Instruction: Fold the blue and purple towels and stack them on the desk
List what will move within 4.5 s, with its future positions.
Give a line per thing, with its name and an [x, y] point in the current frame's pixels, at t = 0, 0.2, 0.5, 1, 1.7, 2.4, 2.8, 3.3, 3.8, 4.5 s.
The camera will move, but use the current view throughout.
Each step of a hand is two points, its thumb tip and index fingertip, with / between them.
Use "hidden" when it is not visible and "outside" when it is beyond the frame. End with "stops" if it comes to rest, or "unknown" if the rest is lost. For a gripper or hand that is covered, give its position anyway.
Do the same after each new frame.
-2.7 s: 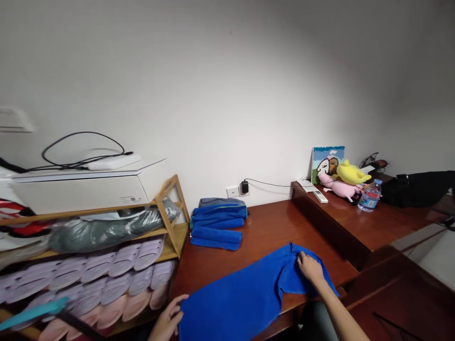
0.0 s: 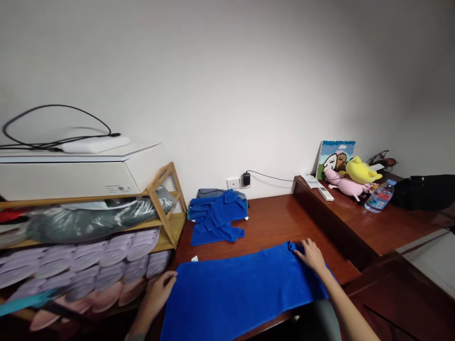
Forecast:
blue towel: [242, 292] [243, 289] [246, 280] [251, 275] [254, 270] [247, 280] [248, 279] [247, 283] [248, 284] [250, 280]
folded blue towel: [211, 238] [211, 238] [211, 238] [211, 238] [212, 221] [213, 232] stops
left hand: [175, 275]/[178, 273] [181, 261]/[179, 258] [176, 256]/[179, 251] [188, 254]/[193, 249] [225, 223]/[220, 219] [204, 262]/[204, 251] [202, 263]/[198, 250] [192, 267]/[189, 254] [193, 267]/[188, 254] [202, 261]/[199, 248]
right hand: [296, 251]/[298, 246] [295, 245]/[296, 247] [304, 233]/[304, 232] [307, 236]/[305, 236] [306, 236]/[305, 237] [289, 243]/[287, 235] [292, 246]/[290, 235] [276, 244]/[274, 232] [242, 249]/[242, 237] [287, 237]/[290, 228]

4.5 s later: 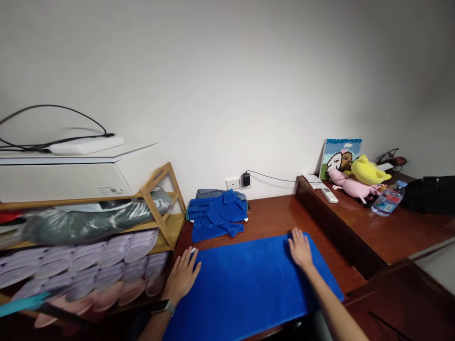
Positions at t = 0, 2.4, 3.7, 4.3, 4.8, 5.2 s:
blue towel: [249, 284] [247, 286] [247, 283] [244, 278] [243, 280] [239, 281]
right hand: [288, 239]/[291, 230] [295, 275]/[294, 264] [289, 239]/[292, 230] [282, 240]/[284, 231] [276, 243]/[275, 233] [269, 275]/[268, 259]

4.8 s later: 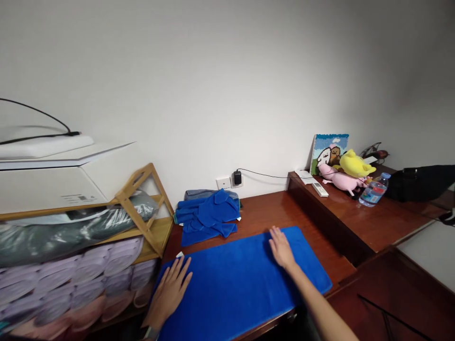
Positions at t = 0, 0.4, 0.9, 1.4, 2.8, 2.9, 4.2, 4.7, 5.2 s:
blue towel: [238, 281] [234, 284] [235, 282] [236, 279] [237, 276] [234, 278] [188, 318] [173, 316] [239, 294]
left hand: [189, 274]/[189, 258] [175, 310]/[178, 287] [185, 281]/[186, 265] [188, 271]/[188, 257] unknown
right hand: [270, 241]/[269, 231] [265, 274]/[263, 258] [272, 251]/[271, 241] [273, 238]/[275, 228] [293, 221]/[290, 221] [287, 219]/[286, 221] [163, 274]/[159, 275] [197, 245]/[199, 233] [291, 250]/[294, 243]

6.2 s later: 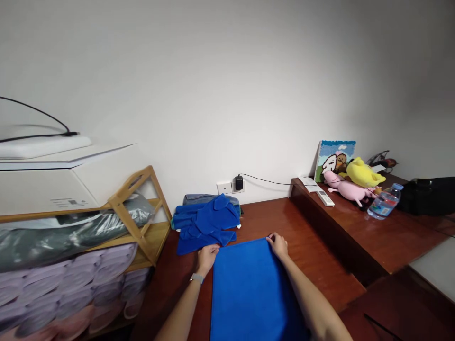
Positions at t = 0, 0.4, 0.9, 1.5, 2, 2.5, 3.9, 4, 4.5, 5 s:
left hand: [222, 249]/[221, 249] [224, 253]/[229, 248] [235, 258]/[233, 245] [238, 253]/[240, 243] [234, 253]/[232, 242] [227, 254]/[223, 243] [234, 291]/[234, 272] [231, 292]/[229, 273] [239, 301]/[238, 280] [243, 306]/[243, 284]
right hand: [268, 238]/[269, 239] [258, 240]/[257, 237] [258, 242]/[261, 233] [242, 249]/[240, 239] [256, 242]/[257, 231] [257, 243]/[258, 233] [270, 273]/[270, 258] [273, 272]/[273, 257] [265, 285]/[265, 267] [262, 295]/[262, 275]

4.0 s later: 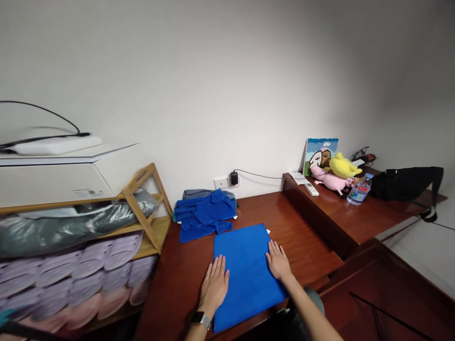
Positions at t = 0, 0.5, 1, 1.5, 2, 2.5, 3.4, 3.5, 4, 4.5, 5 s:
left hand: [228, 271]/[227, 257] [236, 278]/[235, 262] [239, 281]/[239, 265] [241, 285]/[239, 267] [229, 298]/[227, 278] [232, 294]/[231, 274] [222, 283]/[218, 268] [228, 278]/[226, 263] [228, 284]/[226, 267] [233, 296]/[233, 276] [240, 266]/[239, 253]
right hand: [265, 253]/[266, 242] [258, 263]/[259, 250] [256, 271]/[256, 256] [263, 271]/[264, 256] [275, 274]/[276, 260] [267, 272]/[268, 257] [269, 261]/[270, 249] [261, 261]/[261, 249] [271, 261]/[272, 249] [264, 280]/[264, 264] [247, 260]/[247, 248]

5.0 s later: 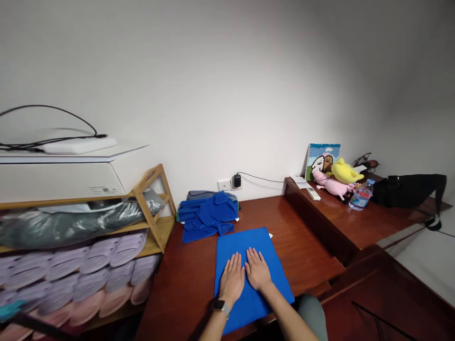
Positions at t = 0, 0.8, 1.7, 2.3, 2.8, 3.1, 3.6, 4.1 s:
blue towel: [250, 275] [246, 272] [246, 273] [251, 279] [250, 277] [251, 273] [248, 276] [245, 266]
left hand: [241, 268]/[240, 255] [229, 265]/[226, 252] [229, 249]/[227, 238] [228, 281]/[227, 264] [225, 289]/[224, 271] [246, 279]/[247, 264] [230, 268]/[229, 254] [224, 248]/[222, 238]
right hand: [248, 261]/[248, 249] [259, 248]/[262, 239] [258, 236]/[261, 227] [268, 259]/[269, 248] [271, 269]/[273, 257] [252, 272]/[252, 258] [263, 254]/[265, 243] [256, 237]/[258, 228]

